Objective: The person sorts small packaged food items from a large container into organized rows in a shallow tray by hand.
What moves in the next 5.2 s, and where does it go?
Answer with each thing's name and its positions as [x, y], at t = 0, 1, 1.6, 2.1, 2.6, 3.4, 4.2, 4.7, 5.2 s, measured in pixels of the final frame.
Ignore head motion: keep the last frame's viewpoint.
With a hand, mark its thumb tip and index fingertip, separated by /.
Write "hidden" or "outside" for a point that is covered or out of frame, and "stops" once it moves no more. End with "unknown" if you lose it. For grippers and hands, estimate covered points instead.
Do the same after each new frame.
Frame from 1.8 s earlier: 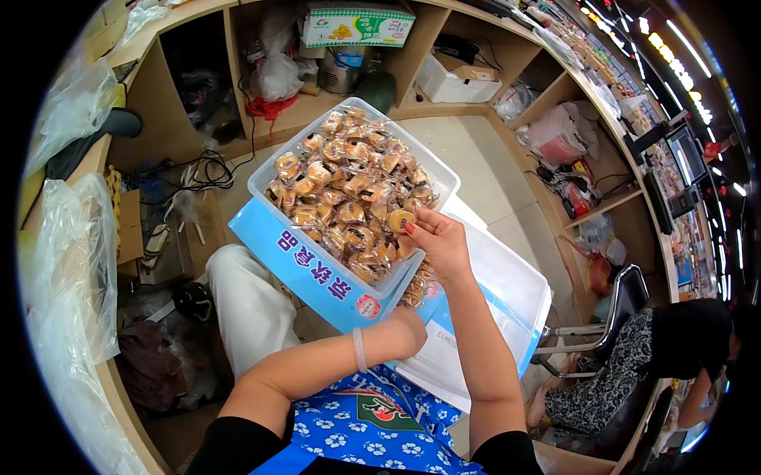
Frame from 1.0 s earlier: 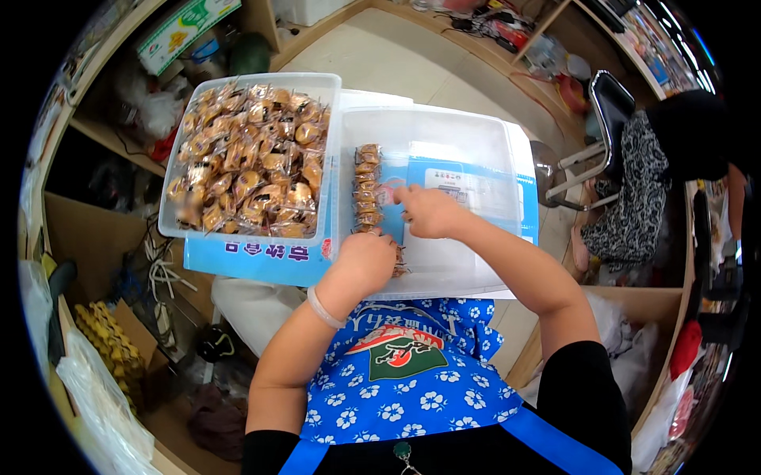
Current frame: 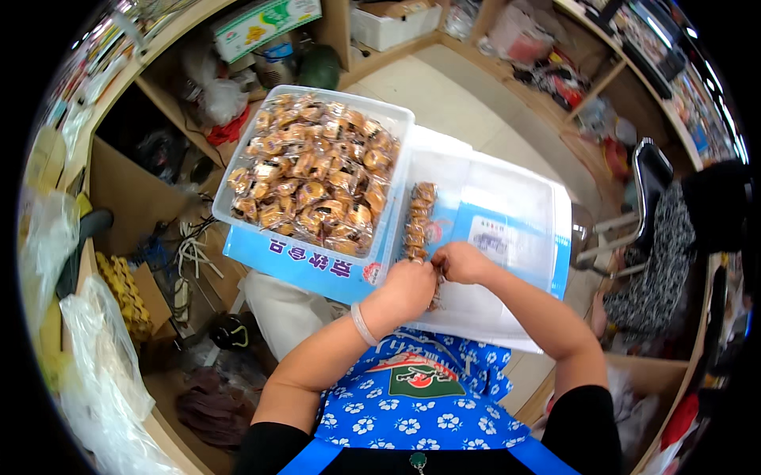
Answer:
small wrapped golden pastry: hidden [406, 176] [440, 241] [431, 257] [437, 260] hidden hidden hidden hidden
small wrapped golden pastry: hidden hidden hidden hidden hidden [368, 195] [431, 248] [433, 250] hidden
left hand: [425, 290]/[425, 280] [425, 292]/[426, 284] [416, 285]/[422, 275] [418, 283]/[423, 273] [423, 282]/[430, 264] [425, 290]/[430, 269] [418, 283]/[427, 269] [427, 275]/[432, 257] [429, 303]/[430, 274]
right hand: [445, 272]/[436, 267] [417, 177]/[411, 167] [441, 243]/[442, 228] [439, 259]/[433, 247] [445, 264]/[430, 229] [386, 187]/[377, 175] [446, 249]/[444, 246] [437, 252]/[440, 250] [452, 255]/[450, 252]

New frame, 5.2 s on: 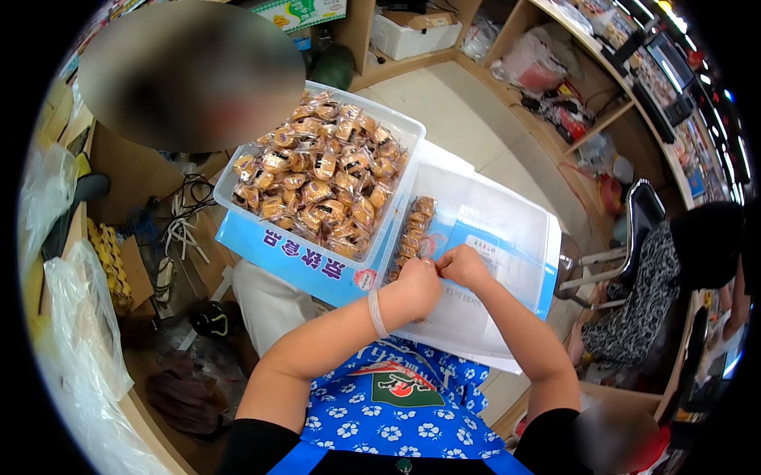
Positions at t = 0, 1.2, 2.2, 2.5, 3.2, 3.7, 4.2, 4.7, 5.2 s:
left hand: [416, 313]/[420, 286] [412, 292]/[412, 286] [423, 308]/[430, 263] [428, 295]/[434, 264] [425, 300]/[430, 269] [427, 293]/[430, 269] [429, 290]/[433, 270] [425, 287]/[432, 270] [403, 271]/[410, 258]
right hand: [442, 270]/[441, 266] [450, 254]/[445, 252] [450, 248]/[443, 238] [377, 185]/[362, 160] [361, 170]/[363, 145] [364, 179]/[358, 135] [343, 162]/[339, 137] [323, 182]/[317, 161] [454, 224]/[452, 198]

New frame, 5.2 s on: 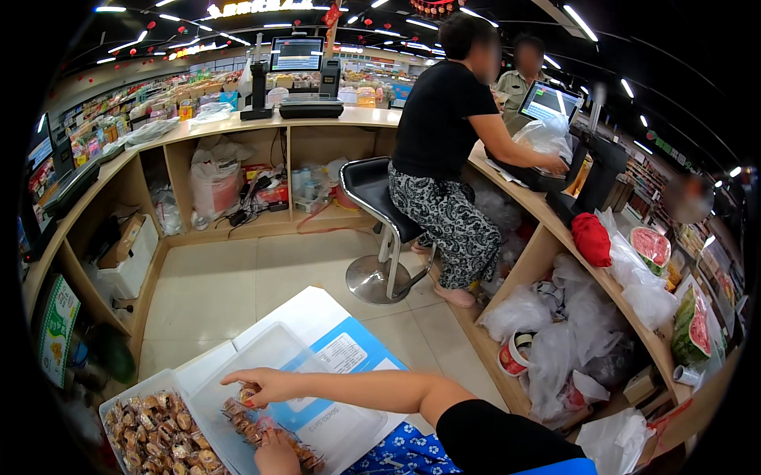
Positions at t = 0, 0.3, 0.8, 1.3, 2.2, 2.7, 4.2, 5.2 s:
small wrapped golden pastry: [249, 394] [253, 387] [257, 389] [256, 391] [258, 400] [259, 401] [281, 408] hidden
left hand: [284, 447]/[277, 435] [282, 444]/[275, 432] [282, 440]/[275, 428] [283, 439]/[275, 427] [285, 449]/[275, 436] [291, 448]/[280, 433] [292, 433]/[274, 414] [295, 427]/[279, 411]
right hand: [247, 405]/[229, 391] [249, 390]/[241, 385] [253, 389]/[245, 387] [255, 392]/[245, 389] [259, 406]/[253, 396] [268, 409]/[253, 393] [284, 411]/[271, 404] [221, 410]/[207, 400]

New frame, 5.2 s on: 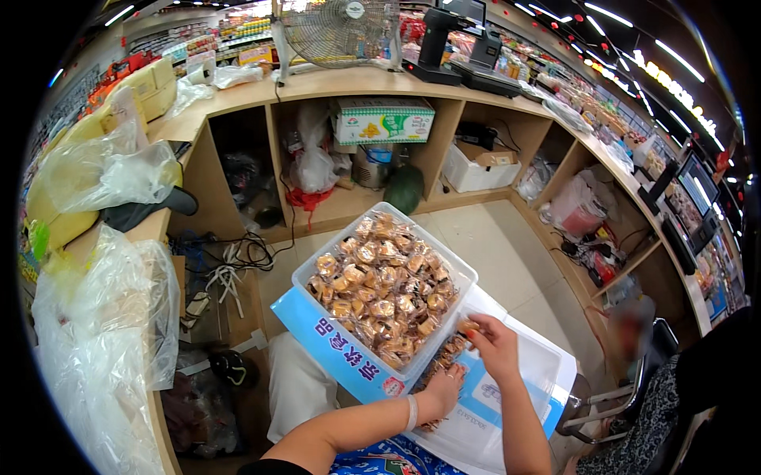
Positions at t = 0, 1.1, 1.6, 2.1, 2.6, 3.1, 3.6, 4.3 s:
small wrapped golden pastry: [467, 328] [486, 394] [486, 394] [486, 394] [486, 394] [486, 394] [486, 394] [464, 363]
right hand: [468, 336]/[469, 320] outside/[464, 466] outside/[483, 468] outside/[493, 472] outside/[499, 470] [515, 474]/[497, 468] [500, 368]/[499, 358] [471, 368]/[470, 364]

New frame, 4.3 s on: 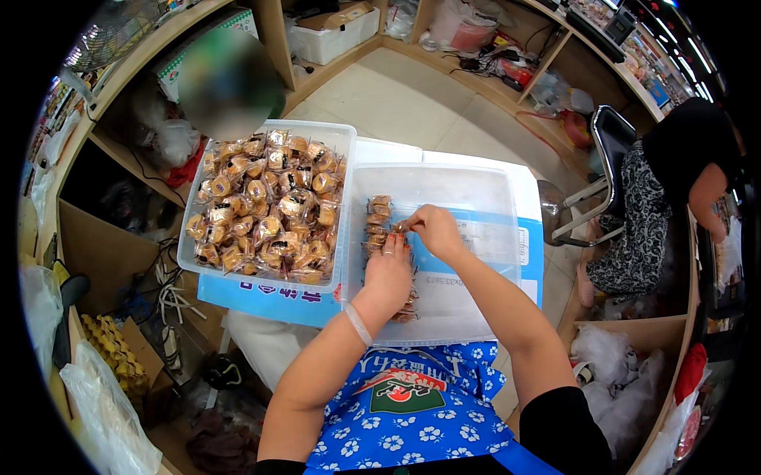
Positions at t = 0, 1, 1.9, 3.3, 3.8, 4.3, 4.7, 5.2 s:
small wrapped golden pastry: hidden [319, 186] [405, 211] hidden hidden hidden hidden hidden
small wrapped golden pastry: hidden hidden hidden hidden [329, 205] [401, 216] stops
left hand: [402, 268]/[402, 243] [411, 263]/[408, 233] [401, 262]/[402, 231] [409, 244]/[406, 219] [405, 228]/[401, 203] [401, 245]/[399, 220] [395, 246]/[395, 220] [396, 242]/[394, 224]
right hand: [416, 226]/[412, 223] [347, 191]/[336, 186] [415, 216]/[409, 204] [398, 189]/[390, 179] [341, 204]/[331, 179] [407, 212]/[407, 211] [406, 212]/[408, 202] [405, 216]/[399, 207]

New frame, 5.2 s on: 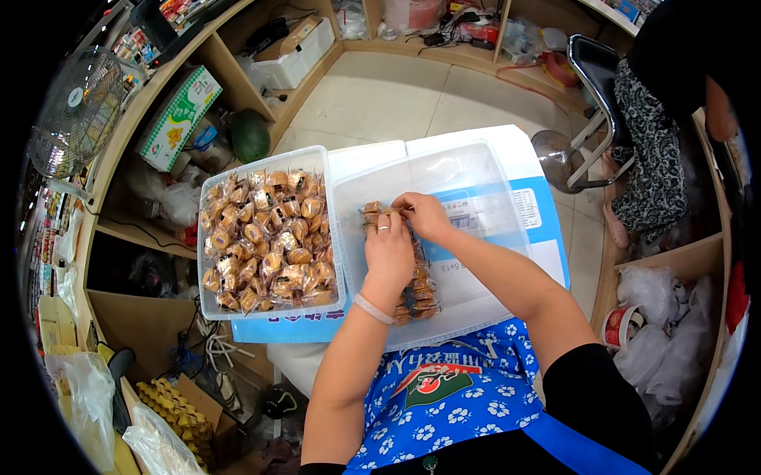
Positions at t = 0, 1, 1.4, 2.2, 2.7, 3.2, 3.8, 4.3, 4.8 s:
small wrapped golden pastry: hidden [274, 263] [289, 239] [386, 207] [386, 208] [391, 204] stops
left hand: [401, 240]/[396, 224] [424, 238]/[410, 220] [421, 238]/[409, 218] [409, 241]/[402, 219] [409, 242]/[402, 220] [408, 243]/[403, 218] [409, 241]/[401, 219] [430, 351]/[424, 313] [418, 343]/[422, 317]
right hand: [406, 212]/[397, 205] [290, 256]/[275, 246] [303, 237]/[289, 221] [400, 203]/[392, 201] [402, 212]/[392, 205] [402, 198]/[399, 199] [403, 188]/[401, 202] [409, 228]/[410, 244] [412, 206]/[419, 220]

